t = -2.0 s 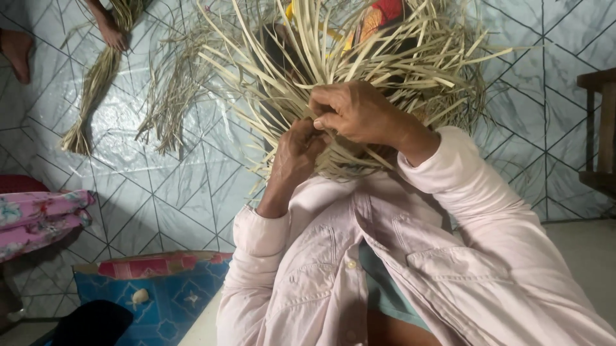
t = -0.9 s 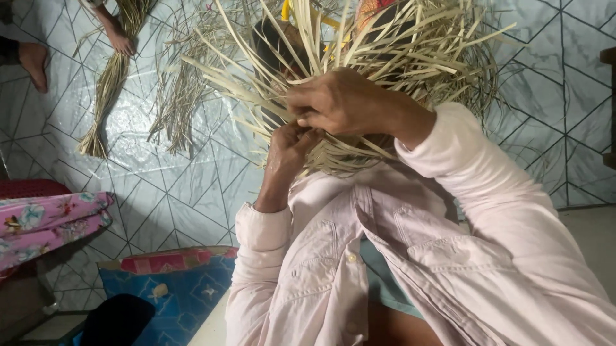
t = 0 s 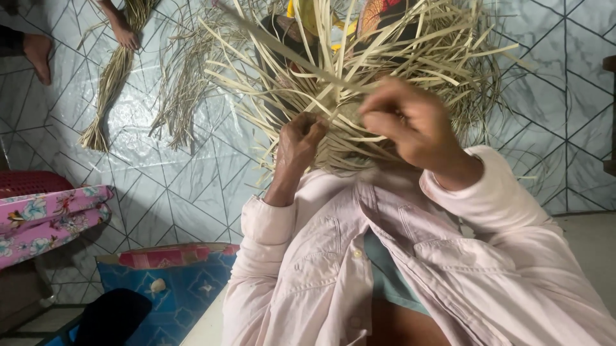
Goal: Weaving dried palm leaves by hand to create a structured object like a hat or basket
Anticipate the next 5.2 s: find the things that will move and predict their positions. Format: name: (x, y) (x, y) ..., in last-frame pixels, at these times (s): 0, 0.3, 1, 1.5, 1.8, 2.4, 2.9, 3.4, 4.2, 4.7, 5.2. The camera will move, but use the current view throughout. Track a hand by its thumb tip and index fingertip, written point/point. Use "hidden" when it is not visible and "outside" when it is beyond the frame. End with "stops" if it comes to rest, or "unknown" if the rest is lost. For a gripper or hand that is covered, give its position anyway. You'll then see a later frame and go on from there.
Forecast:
partly woven palm leaf basket: (339, 115) (336, 119) (348, 124) (343, 122) (343, 117) (340, 118) (341, 123) (343, 116) (350, 118) (342, 120) (341, 118)
left hand: (325, 126)/(327, 126) (327, 126)/(328, 126) (340, 136)/(331, 138) (332, 132)/(330, 134) (330, 129)/(327, 133) (327, 129)/(332, 131) (333, 131)/(334, 131) (334, 118)/(328, 126) (341, 128)/(334, 127) (339, 128)/(333, 125) (338, 116)/(332, 130)
right hand: (367, 121)/(364, 120) (344, 127)/(358, 127) (322, 105)/(325, 115) (336, 99)/(333, 100) (322, 108)/(331, 105) (349, 141)/(354, 137) (351, 131)/(367, 127) (353, 127)/(364, 126) (327, 98)/(336, 108) (357, 108)/(361, 107) (360, 123)/(365, 125)

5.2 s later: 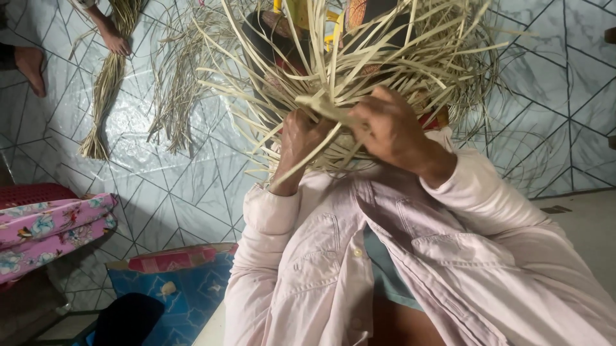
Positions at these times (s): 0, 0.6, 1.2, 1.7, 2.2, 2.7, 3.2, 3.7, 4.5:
partly woven palm leaf basket: (335, 115) (338, 115) (332, 117) (334, 117) (330, 109) (323, 111) stops
left hand: (331, 114)/(327, 128) (334, 116)/(337, 114) (228, 54)/(245, 78) (320, 135)/(320, 128) (322, 130)/(313, 125) (295, 137)/(296, 134) (314, 136)/(312, 129) (312, 130)/(316, 128) (312, 133)/(316, 136)
right hand: (355, 119)/(360, 121) (355, 185)/(354, 170) (354, 142)/(359, 146) (352, 136)/(359, 114) (328, 117)/(337, 110) (320, 113)/(328, 114) (323, 114)/(326, 111) (323, 117)/(322, 114) (324, 135)/(337, 135)

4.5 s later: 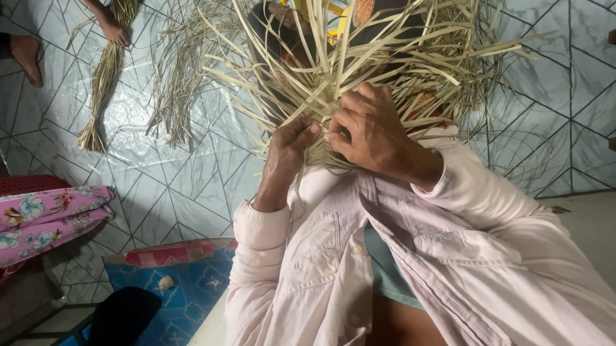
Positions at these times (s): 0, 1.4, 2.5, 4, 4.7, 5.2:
partly woven palm leaf basket: (329, 108) (334, 112) (333, 117) (342, 79) (338, 88) (345, 91)
left hand: (317, 129)/(321, 133) (321, 124)/(321, 128) (316, 131)/(316, 122) (302, 73)/(290, 51) (342, 122)/(334, 121) (337, 126)/(341, 116)
right hand: (329, 132)/(343, 132) (333, 128)/(343, 116) (344, 138)/(350, 113) (360, 141)/(356, 123) (352, 172)/(356, 166) (386, 155)/(382, 125)

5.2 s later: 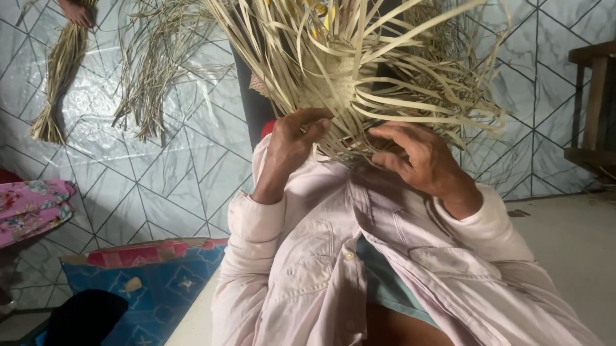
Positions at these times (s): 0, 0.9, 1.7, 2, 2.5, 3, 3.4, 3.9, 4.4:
partly woven palm leaf basket: (337, 91) (344, 94) (328, 99) (326, 101) (322, 99) (324, 99) (324, 96) (322, 94) (323, 99)
left hand: (328, 126)/(331, 117) (352, 126)/(341, 125) (314, 116)/(315, 114) (310, 123)/(312, 117) (309, 123)/(308, 117) (303, 120)/(301, 122) (307, 120)/(303, 118) (305, 114)/(307, 115) (307, 109)/(305, 111)
right hand: (376, 158)/(372, 127) (328, 183)/(314, 182) (341, 108)/(326, 104) (343, 95)/(334, 92) (310, 101)/(312, 96) (308, 101)/(310, 95) (299, 100)/(301, 98) (319, 125)/(327, 126) (399, 150)/(401, 146)

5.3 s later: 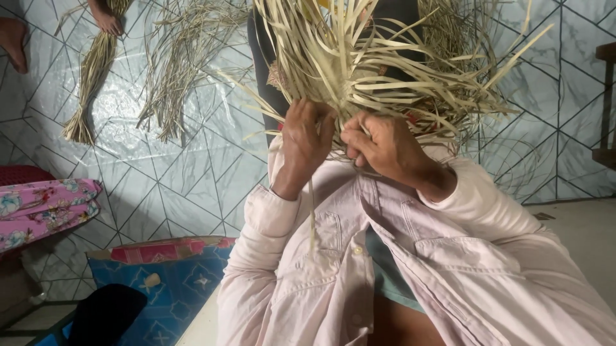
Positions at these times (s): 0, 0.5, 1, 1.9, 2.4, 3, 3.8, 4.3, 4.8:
partly woven palm leaf basket: (337, 94) (343, 93) (342, 98) (351, 93) (347, 91) (357, 93) (350, 93) stops
left hand: (333, 115)/(330, 113) (334, 123)/(330, 121) (336, 116)/(332, 118) (339, 111)/(337, 115) (343, 106)/(334, 112) (338, 105)/(330, 116) (343, 103)/(340, 106) (349, 98)/(346, 94) (346, 106)/(343, 103)
right hand: (344, 132)/(349, 143) (340, 103)/(331, 77) (329, 89)/(331, 87) (374, 112)/(381, 116) (355, 124)/(362, 126) (349, 87)/(351, 101) (369, 122)/(377, 101) (598, 97)/(596, 96) (352, 175)/(356, 139)

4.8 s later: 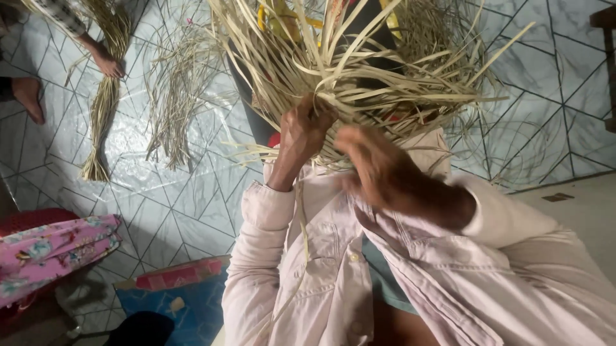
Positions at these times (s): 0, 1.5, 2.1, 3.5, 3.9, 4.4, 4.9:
left hand: (328, 115)/(326, 112) (312, 132)/(306, 137) (216, 156)/(219, 153) (341, 102)/(333, 124) (353, 110)/(337, 118) (343, 116)/(331, 119) (318, 112)/(310, 125)
right hand: (341, 184)/(339, 148) (331, 110)/(327, 118) (333, 130)/(331, 123) (368, 103)/(375, 108) (370, 114)/(380, 109) (334, 191)/(319, 173) (500, 316)/(456, 309)

